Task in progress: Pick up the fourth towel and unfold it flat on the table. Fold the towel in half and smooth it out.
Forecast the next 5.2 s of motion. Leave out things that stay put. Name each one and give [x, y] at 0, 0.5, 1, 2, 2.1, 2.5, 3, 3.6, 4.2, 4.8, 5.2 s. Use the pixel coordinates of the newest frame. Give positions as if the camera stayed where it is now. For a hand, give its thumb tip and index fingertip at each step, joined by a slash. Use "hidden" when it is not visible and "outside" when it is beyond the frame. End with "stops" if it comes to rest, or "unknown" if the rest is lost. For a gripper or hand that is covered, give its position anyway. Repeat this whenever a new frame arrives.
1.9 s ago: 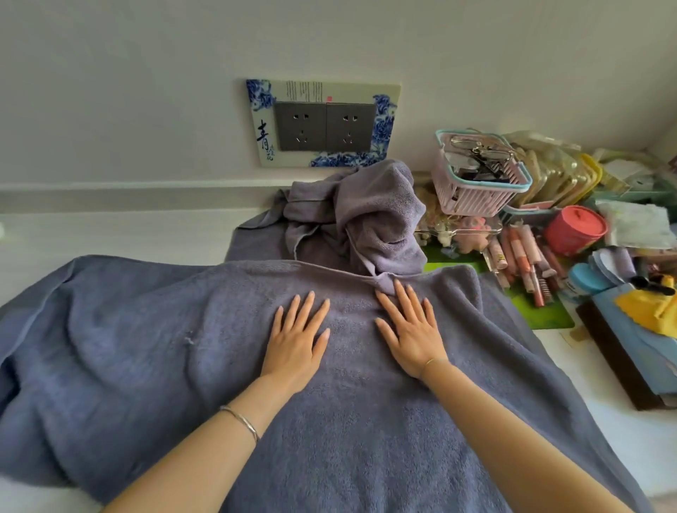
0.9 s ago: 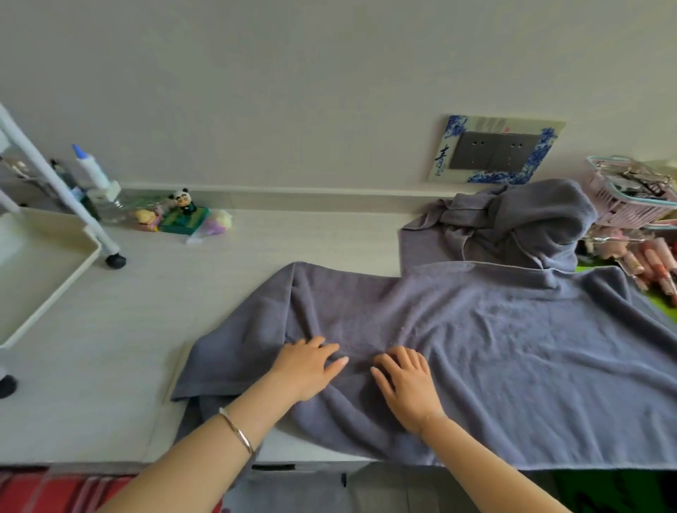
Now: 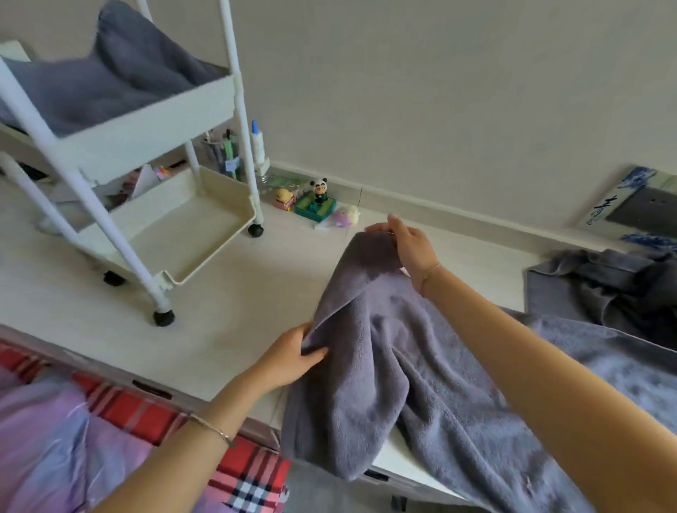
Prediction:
gray-purple towel: [529, 434] [454, 387] [455, 354] [477, 383] [476, 383] [451, 393] [467, 386] [518, 405] [536, 411] [561, 429] [444, 381]
left hand: [332, 348]/[331, 332] [253, 280]/[241, 261] [305, 310]/[295, 284] [332, 271]/[320, 253] [360, 289]/[348, 267] [388, 334]/[372, 305] [521, 401]/[502, 384] outside/[658, 436] outside outside/[670, 434] [463, 370]/[461, 381]
right hand: [388, 216]/[365, 236] [365, 209]/[357, 217] [343, 309]/[349, 285] [383, 315]/[383, 293] [396, 322]/[396, 300] [468, 363]/[468, 336] [592, 417]/[588, 386] outside outside outside [566, 348]/[542, 324]

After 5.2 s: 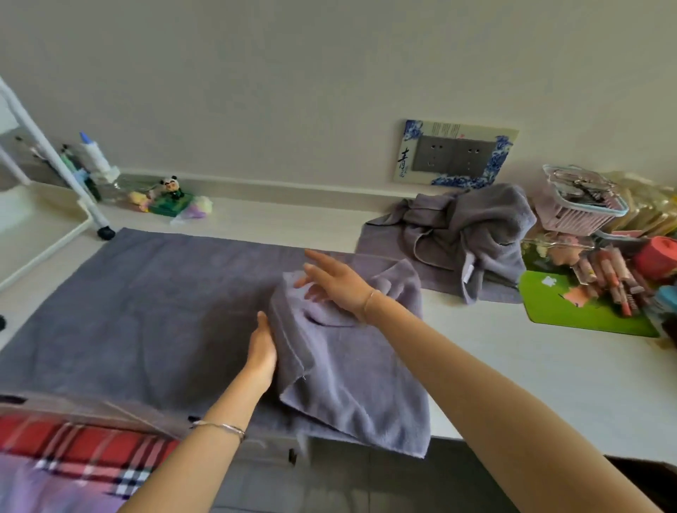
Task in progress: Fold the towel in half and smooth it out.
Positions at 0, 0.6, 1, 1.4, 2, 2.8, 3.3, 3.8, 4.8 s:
gray-purple towel: [243, 323] [238, 326] [297, 330] [290, 330] [287, 327] [295, 334] [317, 325] [253, 288] [194, 318]
left hand: [264, 311]/[282, 325] [294, 335]/[260, 313] [350, 346]/[315, 305] [335, 327]/[300, 325] [288, 338]/[293, 349] [303, 355]/[285, 367] [330, 332]/[325, 342] [165, 263]/[181, 267] [112, 295]/[105, 292]
right hand: [306, 269]/[304, 256] [402, 308]/[410, 321] [475, 311]/[488, 328] [407, 283]/[418, 268] [387, 294]/[390, 281] [387, 291]/[397, 287] [376, 232]/[391, 243] [238, 128]/[246, 142] [197, 229]/[201, 231]

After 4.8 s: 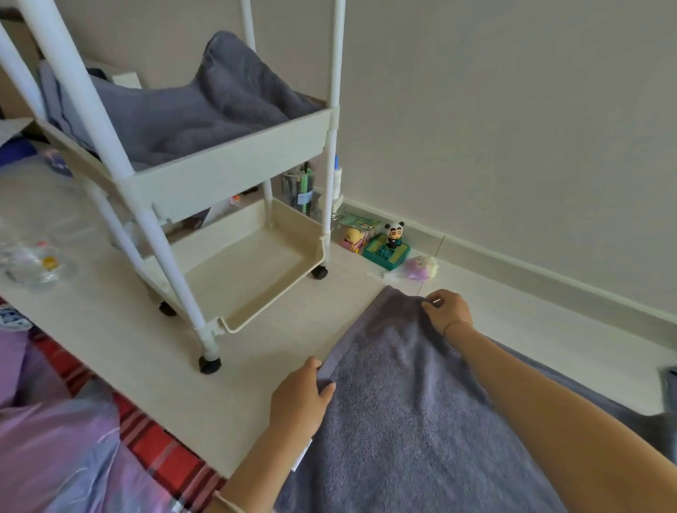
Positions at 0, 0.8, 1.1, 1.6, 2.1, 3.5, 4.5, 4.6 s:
gray-purple towel: [413, 434] [453, 448] [470, 455] [479, 448] [464, 428] [486, 457] [510, 490] [496, 479]
left hand: [334, 371]/[321, 359] [416, 333]/[399, 304] [482, 345]/[484, 327] [485, 320]/[478, 320] [563, 421]/[543, 389] outside/[589, 507] outside outside
right hand: [424, 301]/[424, 302] [485, 330]/[494, 346] [556, 373]/[568, 392] [587, 377]/[599, 384] [665, 454]/[657, 427] outside outside outside

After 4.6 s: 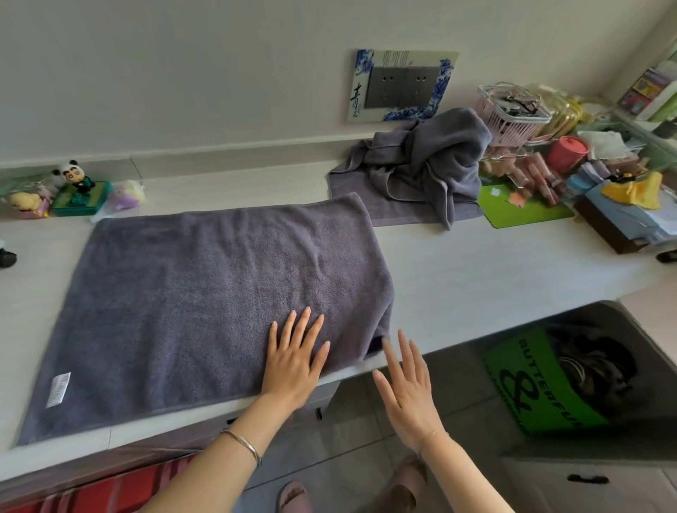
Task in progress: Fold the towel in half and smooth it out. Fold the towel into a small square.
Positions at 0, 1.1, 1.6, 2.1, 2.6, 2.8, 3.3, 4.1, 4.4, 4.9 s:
gray-purple towel: [225, 305] [222, 302] [225, 297] [245, 292] [264, 294] [246, 286] [249, 290] [233, 294] stops
left hand: [324, 339]/[318, 322] [298, 307]/[295, 280] [302, 274]/[302, 253] [285, 230]/[278, 213] [274, 215]/[262, 199] [281, 234]/[270, 222] [182, 277]/[162, 261] [238, 338]/[229, 325] [279, 350]/[272, 335] [199, 351]/[186, 328]
right hand: [383, 373]/[386, 335] [348, 319]/[354, 290] [322, 287]/[320, 263] [340, 220]/[344, 203] [350, 203]/[352, 188] [326, 216]/[325, 200] [334, 261]/[338, 242] [375, 317]/[392, 293] [390, 321]/[401, 328] [383, 303]/[381, 314]

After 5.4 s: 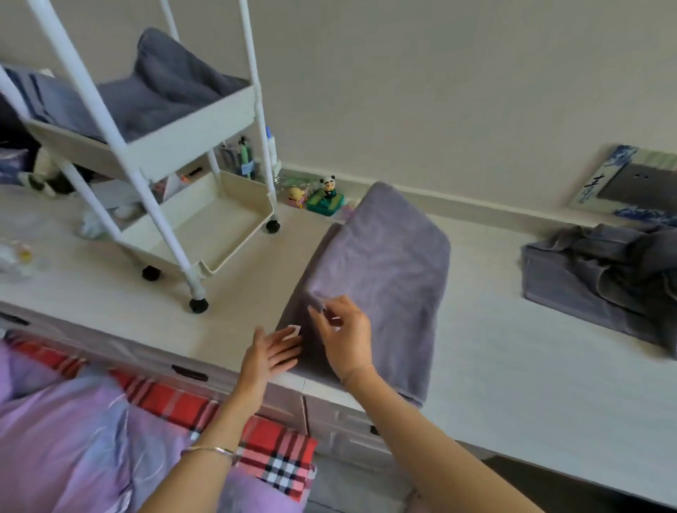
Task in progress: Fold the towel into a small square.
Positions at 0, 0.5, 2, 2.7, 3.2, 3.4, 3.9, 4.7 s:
gray-purple towel: [381, 286] [353, 301] [416, 319] [424, 304] stops
left hand: [261, 322]/[293, 332] [276, 342]/[271, 354] [368, 289]/[366, 294] [389, 241]/[391, 252] [386, 248]/[383, 262] [387, 249]/[383, 259] [400, 240]/[392, 246] [396, 239]/[394, 236]
right hand: [314, 311]/[310, 312] [361, 338]/[362, 322] [426, 285]/[424, 279] [394, 237]/[391, 236] [413, 234]/[416, 239] [423, 247]/[446, 235] [431, 248]/[447, 249] [452, 249]/[458, 249]

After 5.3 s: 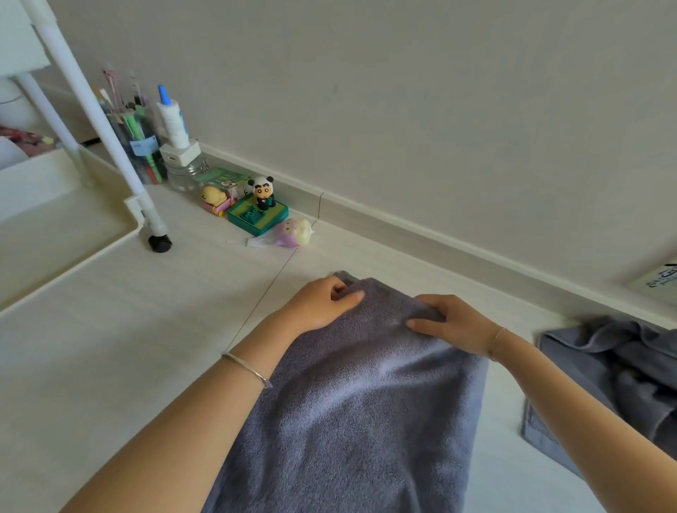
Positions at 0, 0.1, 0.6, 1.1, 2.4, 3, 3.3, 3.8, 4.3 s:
gray-purple towel: [360, 413] [359, 413] [366, 413] [355, 418] [357, 458] [361, 457] [358, 462] outside [365, 509]
left hand: [361, 292]/[349, 294] [357, 299]/[344, 294] [342, 287]/[331, 291] [339, 278]/[328, 282] outside outside outside outside [278, 461]/[268, 451]
right hand: [406, 321]/[401, 318] [402, 322]/[420, 327] [440, 334]/[482, 342] [436, 316]/[447, 306] outside outside outside outside outside

